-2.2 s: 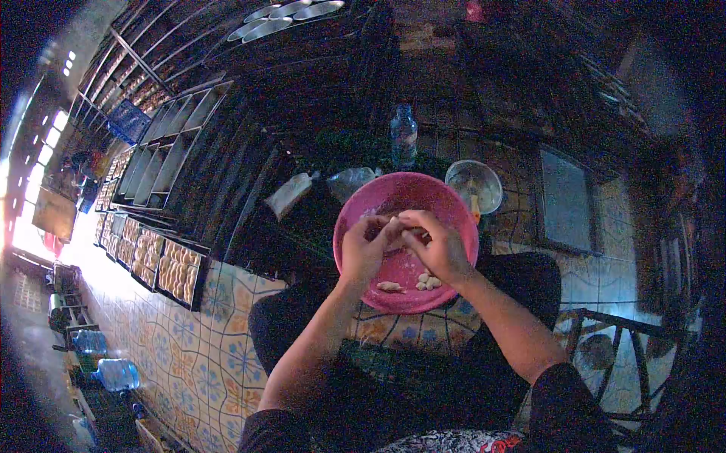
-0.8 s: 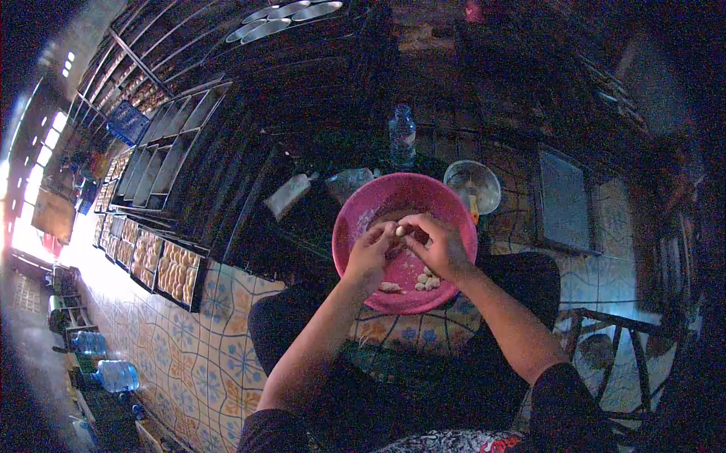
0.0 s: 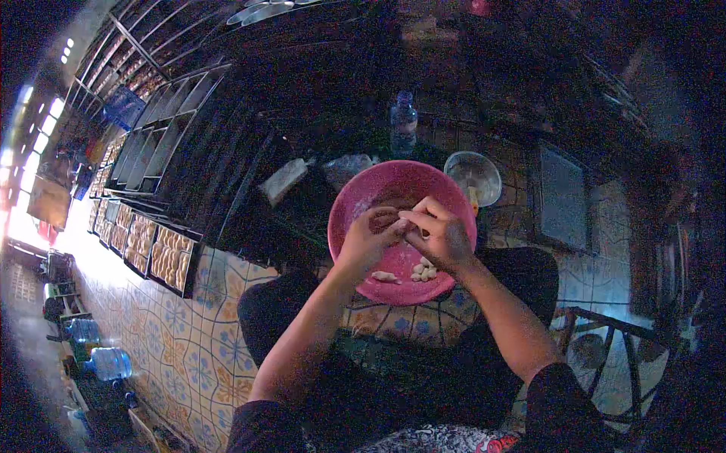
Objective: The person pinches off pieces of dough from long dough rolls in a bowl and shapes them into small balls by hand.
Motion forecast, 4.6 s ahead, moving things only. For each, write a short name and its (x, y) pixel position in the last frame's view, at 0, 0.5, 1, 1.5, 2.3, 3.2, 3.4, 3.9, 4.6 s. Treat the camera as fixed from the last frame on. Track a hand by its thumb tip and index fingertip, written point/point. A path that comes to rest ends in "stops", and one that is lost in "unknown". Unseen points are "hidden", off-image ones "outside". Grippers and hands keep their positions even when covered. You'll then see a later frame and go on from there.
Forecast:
short piece of dough roll: (385, 276) (385, 276) (385, 276) (385, 276) (385, 276) (400, 248) (403, 242) (401, 243) (400, 236)
left hand: (401, 218)/(398, 210) (395, 213)/(400, 216) (395, 216)/(397, 211) (398, 215)/(399, 215) (403, 221)/(392, 210) (397, 260)/(405, 236) (409, 245)/(410, 214) (396, 241)/(396, 238) (395, 238)/(391, 241)
right hand: (406, 234)/(404, 215) (406, 234)/(406, 208) (406, 231)/(409, 211) (408, 222)/(408, 210) (412, 232)/(405, 212) (429, 239)/(427, 224) (409, 247)/(405, 225) (405, 248)/(404, 232) (408, 238)/(405, 231)

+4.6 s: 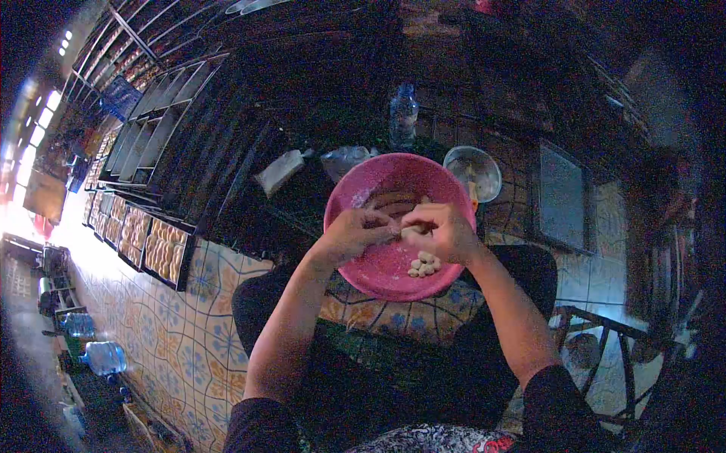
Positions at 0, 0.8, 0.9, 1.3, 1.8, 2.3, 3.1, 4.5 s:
short piece of dough roll: (399, 231) (390, 265) stops
small pinched dough piece: hidden (413, 197) (411, 202) (394, 216) (399, 206) (394, 206) (409, 207) (393, 205)
left hand: (394, 233)/(390, 235) (388, 249)/(384, 239) (406, 220)/(400, 201) (389, 205)/(393, 211) (390, 204)/(394, 206) (386, 206)/(391, 205) (401, 216)/(398, 203) (390, 207)/(390, 201)
right hand: (408, 233)/(406, 225) (422, 200)/(417, 192) (414, 207)/(417, 200) (400, 218)/(402, 207) (403, 209)/(410, 190) (399, 208)/(407, 189) (409, 207)/(409, 192) (399, 212)/(400, 205)

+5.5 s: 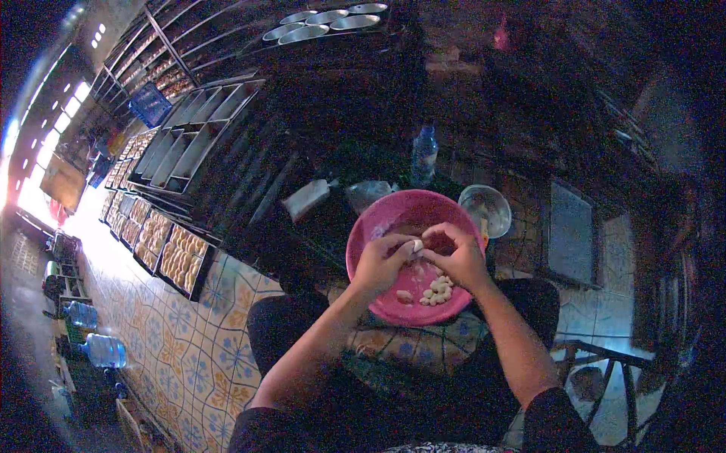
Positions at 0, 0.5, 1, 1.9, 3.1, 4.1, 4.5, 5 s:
short piece of dough roll: (404, 296) (404, 296) (404, 296) (404, 296) (404, 296) (404, 296) (408, 286) (414, 274)
small pinched dough piece: (416, 245) (409, 247) (429, 237) (413, 233) (431, 252) (435, 248) (425, 279) (413, 309)
left hand: (414, 243)/(415, 241) (404, 231)/(407, 236) (426, 247)/(425, 232) (410, 236)/(417, 240) (420, 246)/(417, 245) (412, 232)/(419, 235) (402, 236)/(413, 247) (410, 287)/(410, 282)
right hand: (421, 250)/(426, 237) (413, 256)/(416, 242) (430, 241)/(435, 243) (421, 250)/(420, 238) (429, 249)/(431, 230) (431, 255)/(428, 230) (438, 249)/(435, 241) (430, 266)/(431, 261)

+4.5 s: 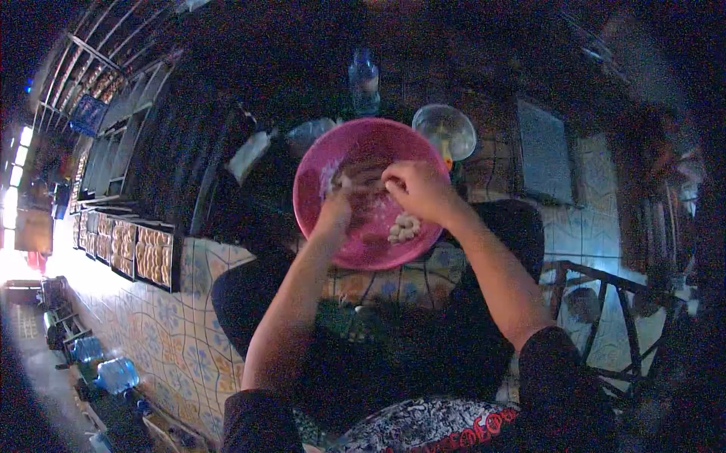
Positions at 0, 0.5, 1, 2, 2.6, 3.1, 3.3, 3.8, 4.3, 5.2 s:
short piece of dough roll: (369, 226) (373, 212) (376, 198) (381, 221) (381, 221) (381, 221) (379, 220) (372, 215) (366, 211) (364, 204)
small pinched dough piece: (375, 220) (372, 256) (370, 281) (353, 289) hidden hidden hidden hidden hidden hidden
left hand: (349, 174)/(366, 183) (374, 227)/(373, 221) (362, 201)/(360, 165) (347, 307)/(347, 301) (343, 285)/(343, 284) (335, 244)/(337, 241) (375, 210)/(377, 204) (362, 207)/(363, 197) (369, 211)/(363, 205) (366, 204)/(366, 204)
right hand: (390, 182)/(385, 173) (385, 202)/(387, 196) (376, 207)/(370, 191) (379, 302)/(376, 294) (343, 284)/(340, 284) (348, 321)/(358, 309) (386, 228)/(390, 219) (405, 200)/(392, 191) (394, 205)/(384, 190) (378, 212)/(371, 197)

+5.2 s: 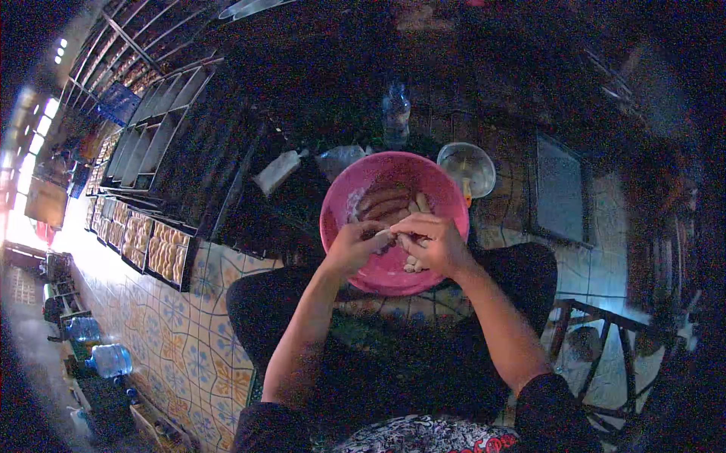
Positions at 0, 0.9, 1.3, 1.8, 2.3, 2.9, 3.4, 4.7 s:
short piece of dough roll: (387, 232) (408, 218) (399, 236) (401, 230) (401, 235) (383, 225) (392, 229) (399, 227)
left hand: (390, 233)/(389, 232) (382, 225)/(395, 224) (396, 228)/(394, 229) (396, 228)/(398, 229) (407, 237)/(406, 235) (392, 226)/(387, 223) (384, 221)/(385, 215) (393, 228)/(394, 222)
right hand: (401, 242)/(396, 227) (417, 220)/(416, 213) (402, 236)/(408, 222) (412, 224)/(409, 209) (409, 240)/(408, 226) (400, 239)/(396, 223) (395, 240)/(399, 228) (406, 231)/(406, 219)

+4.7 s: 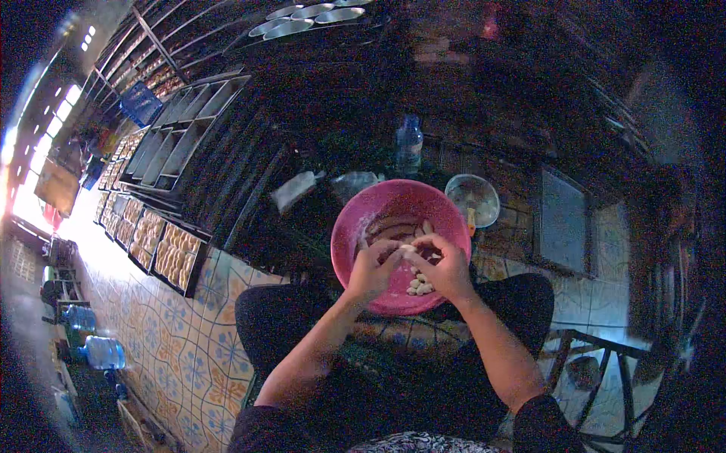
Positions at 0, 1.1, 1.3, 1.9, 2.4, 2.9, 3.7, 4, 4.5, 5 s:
left hand: (401, 249)/(402, 244) (396, 248)/(401, 248) (391, 244)/(400, 244) (400, 254)/(405, 256) (402, 255)/(400, 244) (400, 250)/(401, 246) (396, 251)/(391, 241) (401, 257)/(403, 243) (389, 256)/(386, 251) (394, 256)/(392, 251)
right hand: (412, 251)/(413, 241) (404, 253)/(403, 241) (406, 251)/(404, 237) (410, 263)/(409, 252) (413, 251)/(414, 241) (410, 250)/(409, 241) (404, 264)/(404, 245) (413, 254)/(414, 245) (414, 276)/(408, 259) (401, 263)/(402, 244)

